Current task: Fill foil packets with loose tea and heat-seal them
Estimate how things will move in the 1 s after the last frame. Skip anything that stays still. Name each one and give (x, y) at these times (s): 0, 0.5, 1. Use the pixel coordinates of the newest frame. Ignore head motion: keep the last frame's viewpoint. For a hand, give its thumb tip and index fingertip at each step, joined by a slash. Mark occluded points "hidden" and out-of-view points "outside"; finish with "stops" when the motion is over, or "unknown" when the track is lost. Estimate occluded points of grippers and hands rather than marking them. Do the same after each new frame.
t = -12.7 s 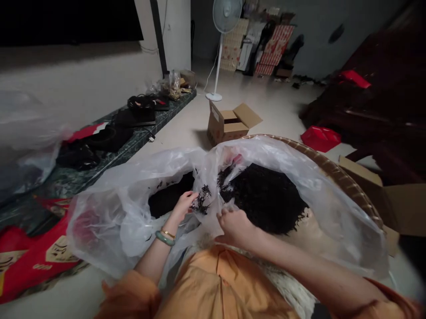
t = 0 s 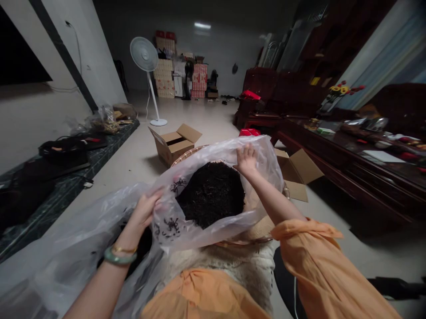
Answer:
clear plastic bag of loose tea: (213, 193) (225, 176) (225, 179)
left hand: (166, 195)/(165, 193) (192, 155)/(190, 150) (184, 180)/(175, 170)
right hand: (234, 167)/(238, 151) (244, 139)/(246, 140) (240, 159)/(243, 159)

